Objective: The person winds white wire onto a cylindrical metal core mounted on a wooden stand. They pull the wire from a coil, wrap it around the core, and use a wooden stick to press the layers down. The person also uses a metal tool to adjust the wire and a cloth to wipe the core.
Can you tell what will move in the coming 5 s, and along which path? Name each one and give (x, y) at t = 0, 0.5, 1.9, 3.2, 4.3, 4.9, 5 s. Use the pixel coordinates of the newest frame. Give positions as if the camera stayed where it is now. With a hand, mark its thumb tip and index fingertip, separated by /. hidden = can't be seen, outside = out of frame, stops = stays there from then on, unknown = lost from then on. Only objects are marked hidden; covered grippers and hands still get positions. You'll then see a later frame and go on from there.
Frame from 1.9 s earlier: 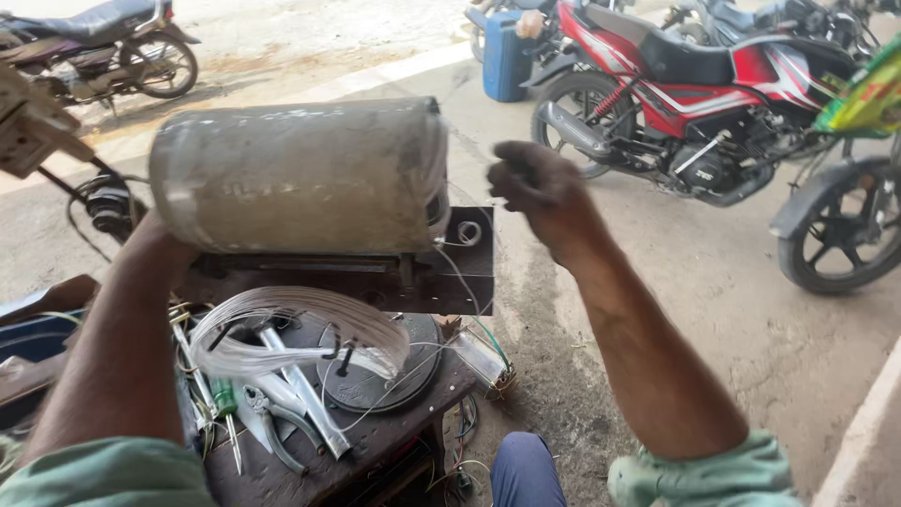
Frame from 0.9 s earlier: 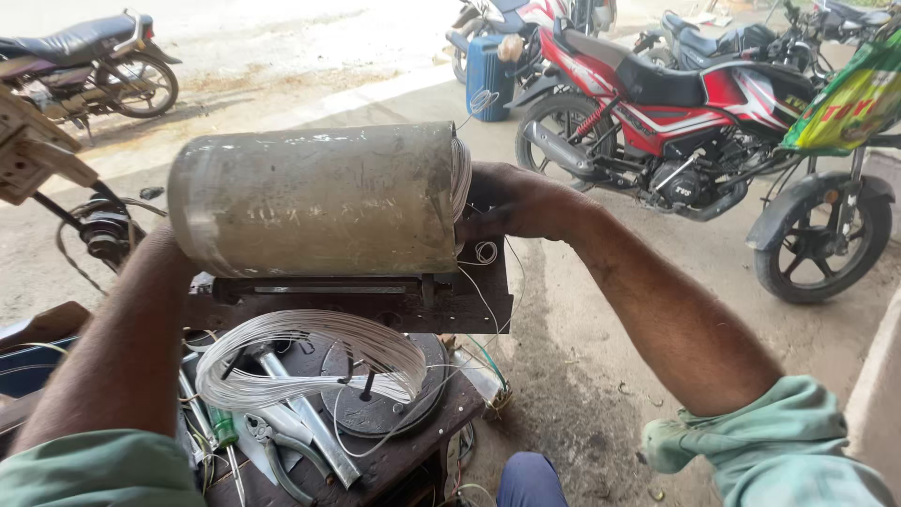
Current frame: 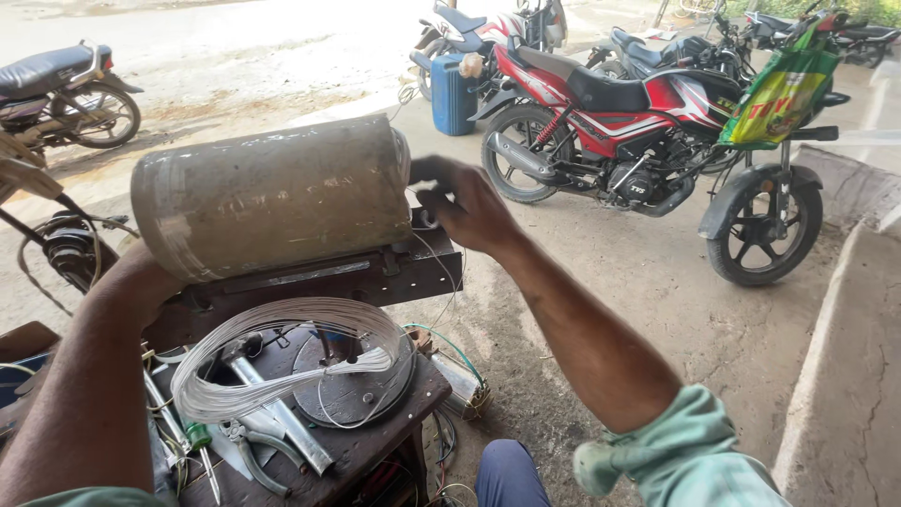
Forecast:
cylindrical metal motor stator: (270, 197) (318, 184) (317, 196) (311, 202) (316, 193) stops
brown swivel stand: (310, 284) (353, 285) (335, 299) (401, 331) (417, 303) (386, 335) (387, 333)
left hand: (226, 228)/(227, 239) (238, 221)/(242, 218) (251, 171)/(245, 163) (228, 117)/(232, 102) (416, 337)/(378, 271) (366, 346)/(331, 306) (375, 341)/(337, 299)
right hand: (404, 191)/(388, 158) (427, 236)/(420, 194) (432, 243)/(420, 229) (421, 262)/(409, 260) (416, 249)/(395, 246) (384, 282)/(371, 265) (381, 287)/(372, 265)

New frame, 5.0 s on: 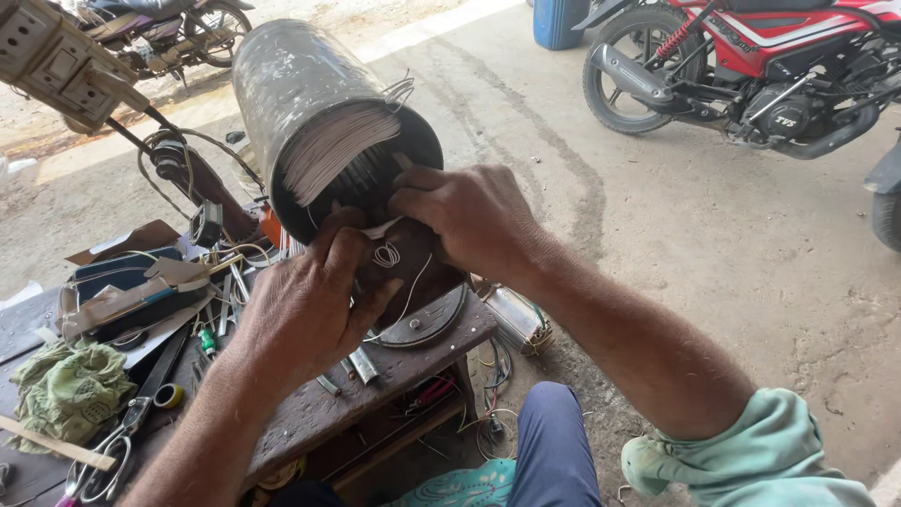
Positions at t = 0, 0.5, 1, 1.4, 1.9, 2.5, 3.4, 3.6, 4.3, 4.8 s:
white insulation paper strip: hidden hidden hidden (292, 323) (318, 310) (338, 317) (416, 462) (436, 453) (437, 398) (426, 393)
left hand: (393, 286)/(359, 241) (411, 283)/(381, 226) (384, 288)/(385, 252) (245, 317)/(238, 307) (318, 324)/(319, 300) (323, 318)/(336, 301) (414, 435)/(414, 422) (426, 441)/(420, 427) (400, 410)/(415, 379) (388, 390)/(404, 357)
right hand: (406, 231)/(396, 207) (418, 239)/(426, 186) (430, 243)/(440, 205) (522, 282)/(533, 249) (506, 435)/(508, 419) (495, 461)/(487, 436) (419, 486)/(381, 416) (447, 462)/(417, 411) (467, 402)/(444, 386) (482, 392)/(455, 385)

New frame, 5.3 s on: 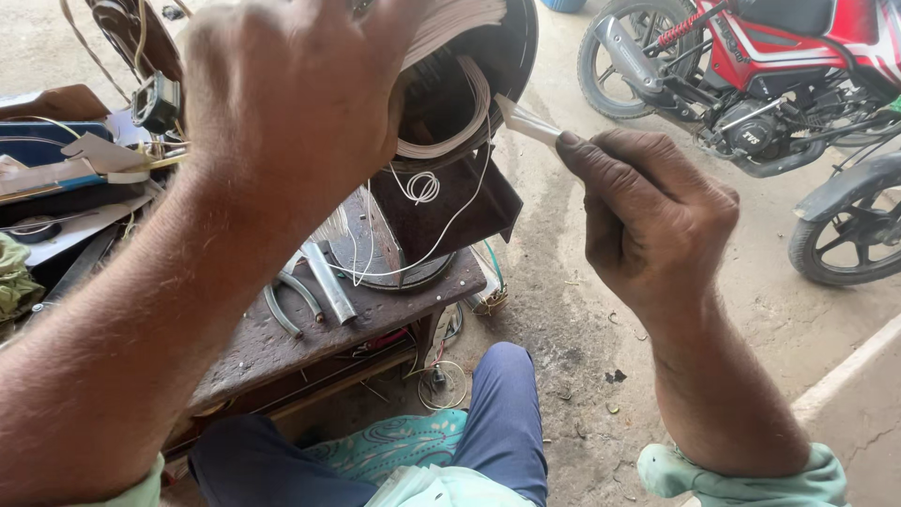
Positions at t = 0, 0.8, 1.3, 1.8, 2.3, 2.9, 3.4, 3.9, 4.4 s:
cylindrical metal motor stator: (458, 70) (493, 74) (492, 57) (491, 38) (402, 113) (400, 104) (327, 62) stops
white insulation paper strip: (529, 123) (511, 114) (500, 115) (484, 107) hidden hidden hidden hidden hidden
white insulation paper strip: (266, 237) (266, 237) (266, 237) (266, 237) (266, 237) (266, 237) (266, 237) (276, 244) (231, 279)
left hand: (375, 66)/outside (402, 218)/(421, 171) (408, 212)/(420, 172) (424, 139)/(426, 108) (446, 93)/(439, 71) (456, 74)/(439, 62) unknown
right hand: (594, 164)/(570, 145) (551, 128)/(530, 114) (529, 120)/(497, 94) (507, 123)/(492, 95) (454, 71)/(446, 70) (467, 76)/(467, 75) (589, 233)/(600, 223) (453, 390)/(452, 372) (437, 366)/(432, 331)

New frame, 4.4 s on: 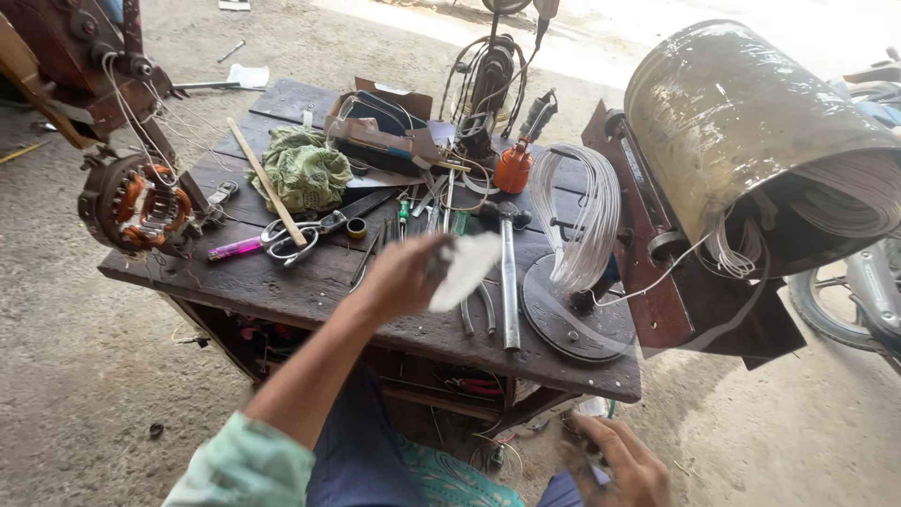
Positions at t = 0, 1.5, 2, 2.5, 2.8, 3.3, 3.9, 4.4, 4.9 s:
cylindrical metal motor stator: (760, 148) (760, 148) (760, 148) (767, 196) (770, 218) (768, 215) (766, 220) (774, 210) (762, 151)
white insulation paper strip: (466, 272) hidden (668, 418) (766, 404) (753, 402) (825, 340) (784, 283) (756, 267) (777, 257)
left hand: (443, 263)/(458, 250) (545, 340)/(557, 322) (624, 395)/(673, 370) unknown

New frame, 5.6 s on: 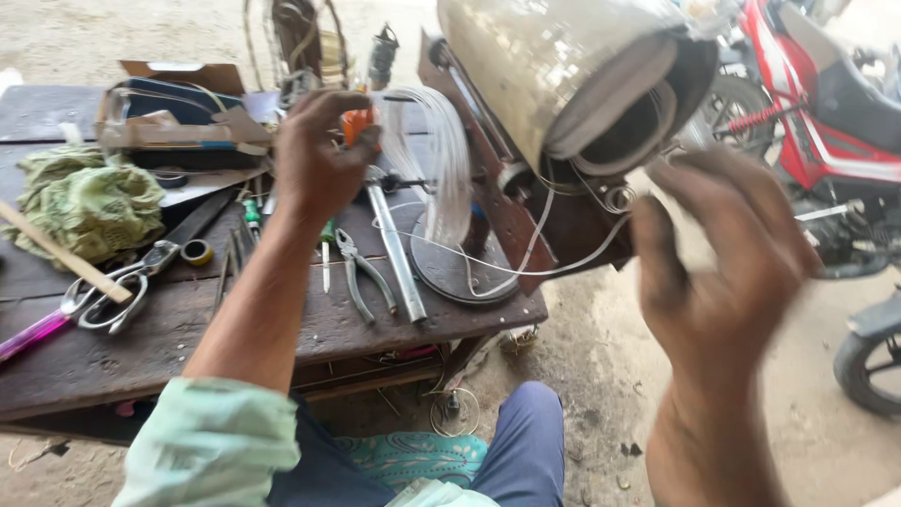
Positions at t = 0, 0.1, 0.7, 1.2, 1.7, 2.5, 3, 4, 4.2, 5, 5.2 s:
white wire coil: (429, 162) (429, 162) (440, 161) (436, 161) (422, 157) (408, 155) (402, 146) (383, 124) (293, 108) (309, 406) (413, 462)
left hand: (375, 129)/(366, 102) (388, 121)/(373, 89) (428, 171)/(441, 179) (459, 190)/(431, 183) (402, 191)/(391, 170) (392, 159)/(404, 170) (355, 101)/(367, 114) outside outside (39, 408)/(81, 357) (209, 405)/(238, 360)
right hand: (641, 203)/(658, 188) (680, 269)/(698, 260) (554, 384)/(554, 369) (497, 398)/(500, 377) (467, 369)/(471, 344) (457, 322)/(442, 290) (444, 304)/(438, 259) (452, 282)/(448, 248) (450, 294)/(449, 268) (466, 469)/(513, 451) (469, 480)/(476, 445)

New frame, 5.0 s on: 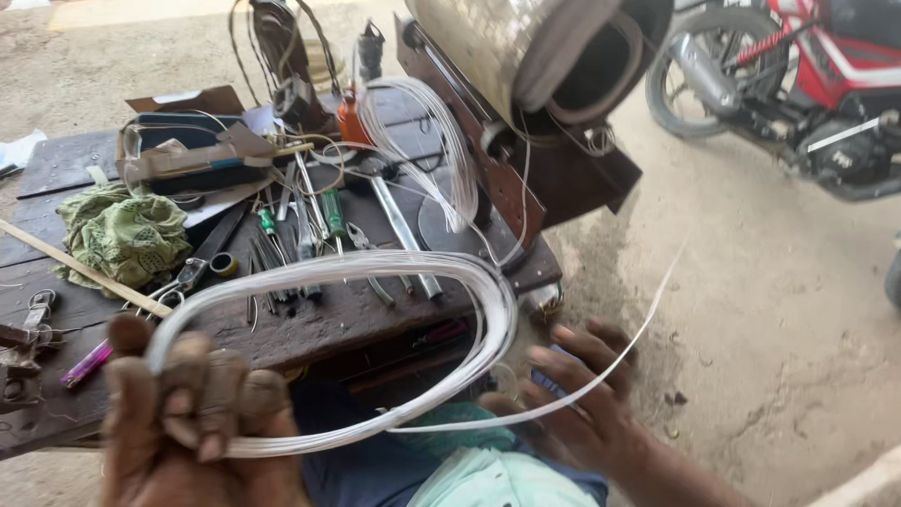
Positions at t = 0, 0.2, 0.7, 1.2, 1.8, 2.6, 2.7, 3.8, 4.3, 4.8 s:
white wire coil: (331, 352) (417, 382) (518, 366) (659, 398) (641, 262) (585, 293) (579, 287) (604, 292) (535, 251) (528, 290)
left hand: (113, 373)/(139, 331) (247, 358)/(266, 322) outside/(771, 400) (601, 389)/(582, 351) (522, 170)/(544, 208) (558, 196)/(572, 156) (548, 200)/(564, 159) (636, 394)/(681, 207) (629, 267)/(580, 112) (634, 370)/(650, 189)
right hand: (489, 408)/(527, 382) (493, 417)/(494, 384) (623, 359)/(607, 334) (774, 379)/(751, 344) (733, 255)/(769, 168) (607, 261)/(609, 201) (607, 257)/(619, 201) (645, 253)/(625, 197) (586, 399)/(655, 239) (568, 360)/(624, 275)

